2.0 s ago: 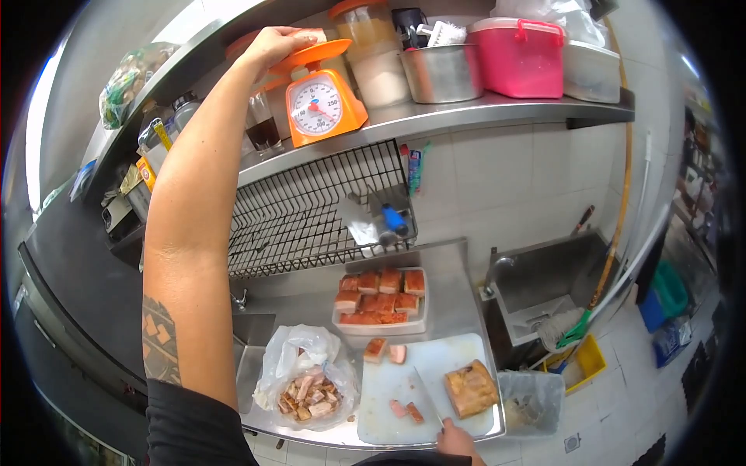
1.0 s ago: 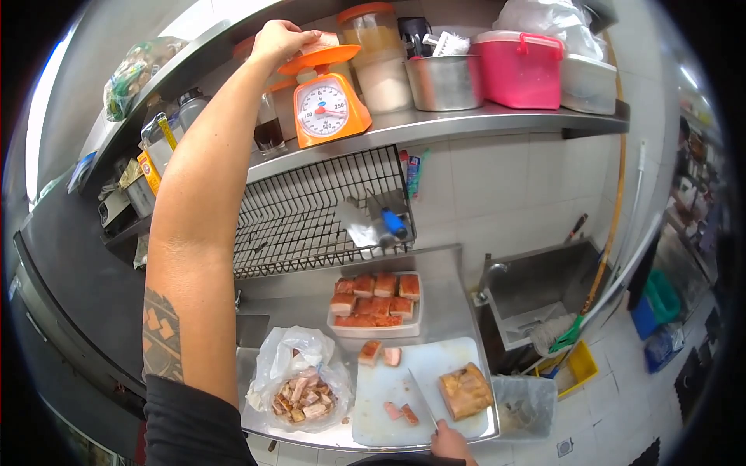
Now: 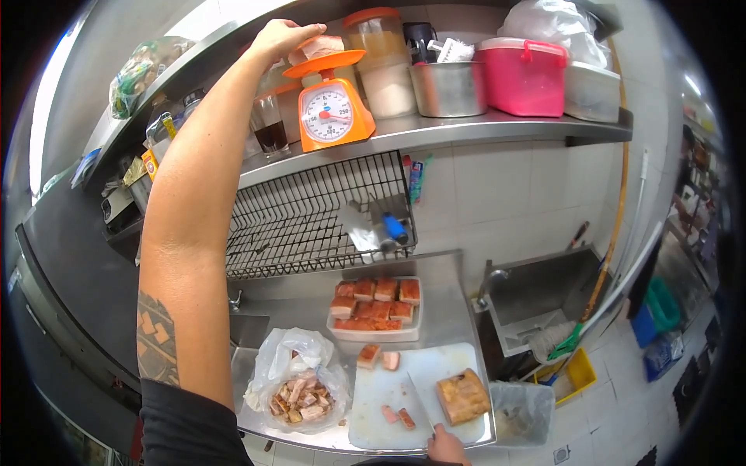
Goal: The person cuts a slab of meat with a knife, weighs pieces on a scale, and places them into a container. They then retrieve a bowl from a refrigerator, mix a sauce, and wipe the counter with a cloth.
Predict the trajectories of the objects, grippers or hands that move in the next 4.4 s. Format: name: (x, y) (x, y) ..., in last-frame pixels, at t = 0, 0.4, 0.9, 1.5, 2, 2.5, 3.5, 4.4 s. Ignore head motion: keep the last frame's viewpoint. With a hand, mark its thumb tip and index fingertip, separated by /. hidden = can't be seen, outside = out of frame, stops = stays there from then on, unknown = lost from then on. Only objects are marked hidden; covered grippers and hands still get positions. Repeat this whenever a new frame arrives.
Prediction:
kitchen knife: (422, 404) (424, 402) (423, 401) (422, 404) (421, 403) (423, 409) (395, 421) (380, 419)
cut chunk of pork belly: (317, 49) (315, 51) (315, 51) (315, 51) (316, 54) (265, 75) (370, 425) (370, 429)
left hand: (322, 29)/(300, 33) (363, 145)/(360, 135) (322, 94)/(317, 81) (275, 20)/(264, 22) (335, 51)/(323, 60) (241, 63)/(268, 65) (367, 415)/(360, 416) (367, 420)/(366, 418)
right hand: (429, 441)/(437, 434) (430, 440)/(438, 433) (428, 438)/(437, 431) (428, 438)/(437, 431) (427, 438)/(436, 432) (428, 437)/(436, 431) (409, 452)/(414, 442) (400, 445)/(404, 439)

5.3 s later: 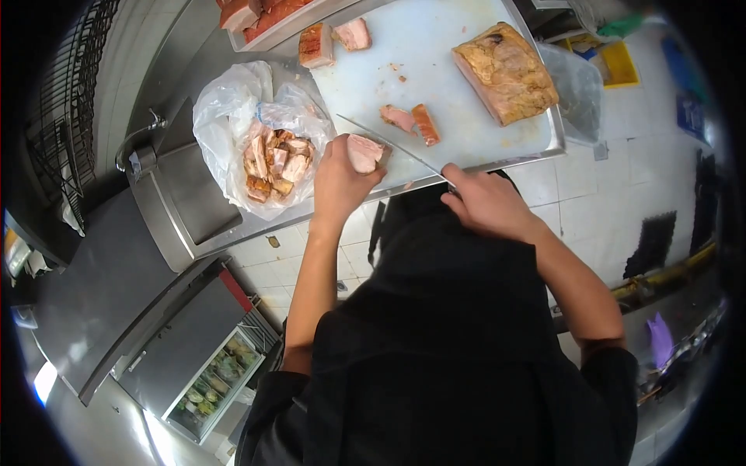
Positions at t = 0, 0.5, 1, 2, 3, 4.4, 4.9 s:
kitchen knife: (400, 149) (398, 158) (386, 133) (436, 87) (430, 92) (432, 94) (447, 91)
cut chunk of pork belly: (365, 153) (367, 158) (358, 157) hidden hidden hidden (330, 122)
left hand: (380, 172)/(354, 140) (376, 172)/(356, 145) (382, 163)/(338, 146) unknown
right hand: (449, 198)/(457, 184) (457, 210)/(459, 195) (428, 174)/(434, 164) (467, 150)/(477, 135) (466, 148)/(474, 137) (468, 152)/(476, 138) (470, 151)/(479, 134)

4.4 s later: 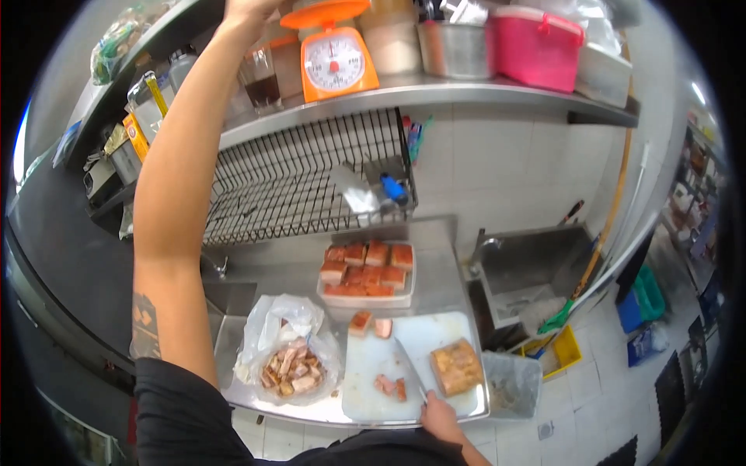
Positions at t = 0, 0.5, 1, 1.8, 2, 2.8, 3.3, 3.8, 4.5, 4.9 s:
kitchen knife: (413, 372) (422, 371) (383, 397) (379, 402) (373, 396) (378, 389) (387, 392) (387, 394) (420, 374) (420, 369)
cut chunk of pork belly: hidden (356, 363) (354, 401) (358, 397) (358, 398) (356, 397) (357, 397) (352, 398) (327, 351) (289, 177)
left hand: outside (361, 375)/(349, 352) (341, 409)/(344, 397) (357, 391)/(351, 388) (358, 392)/(352, 387) (363, 398)/(346, 383) (362, 405)/(351, 380) (356, 410)/(337, 377) (334, 363)/(320, 330) (293, 201)/(292, 136)
right hand: (423, 408)/(430, 401) (424, 404)/(433, 397) (404, 424)/(408, 415) (409, 434)/(410, 424) (400, 427)/(403, 419) (393, 417)/(397, 410) (408, 425)/(411, 417) (409, 426)/(413, 419) (432, 406)/(437, 397) (428, 405)/(434, 396)

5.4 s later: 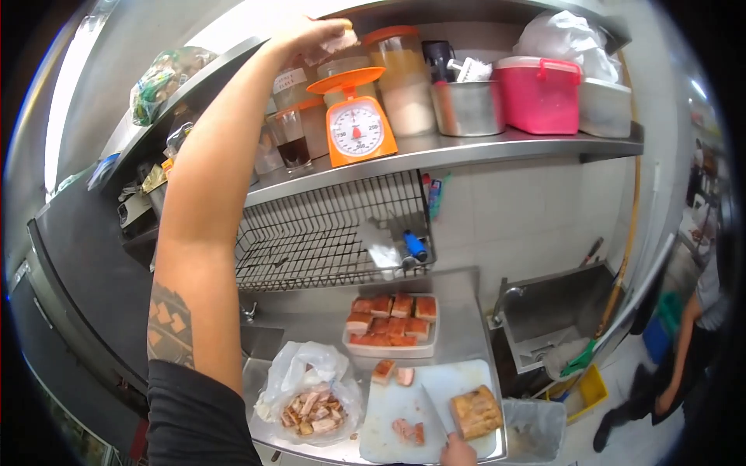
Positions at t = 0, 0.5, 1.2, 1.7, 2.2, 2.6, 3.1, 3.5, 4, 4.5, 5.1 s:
cut chunk of pork belly: (335, 38) (343, 68) (340, 68) (352, 185) (364, 289) (371, 345) (416, 325) (410, 323) (414, 324) (410, 325) (394, 324)
left hand: (346, 27)/(336, 38) (357, 64)/(346, 76) (359, 59)/(336, 69) unknown

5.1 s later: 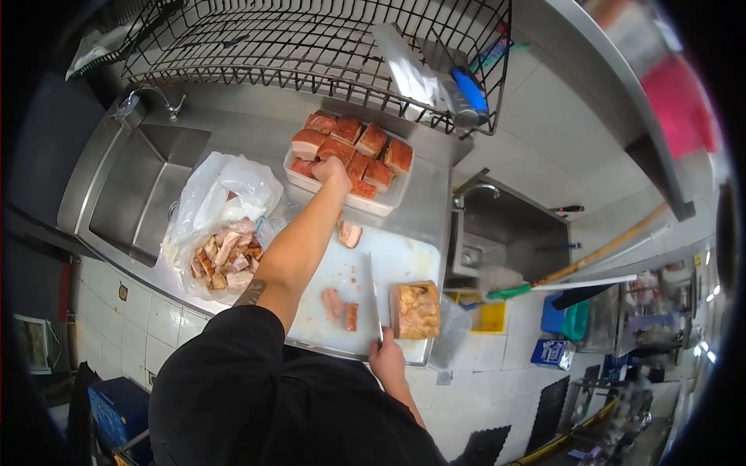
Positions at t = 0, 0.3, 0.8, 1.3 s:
left hand: (335, 153)/(328, 152) (344, 142)/(340, 153) stops

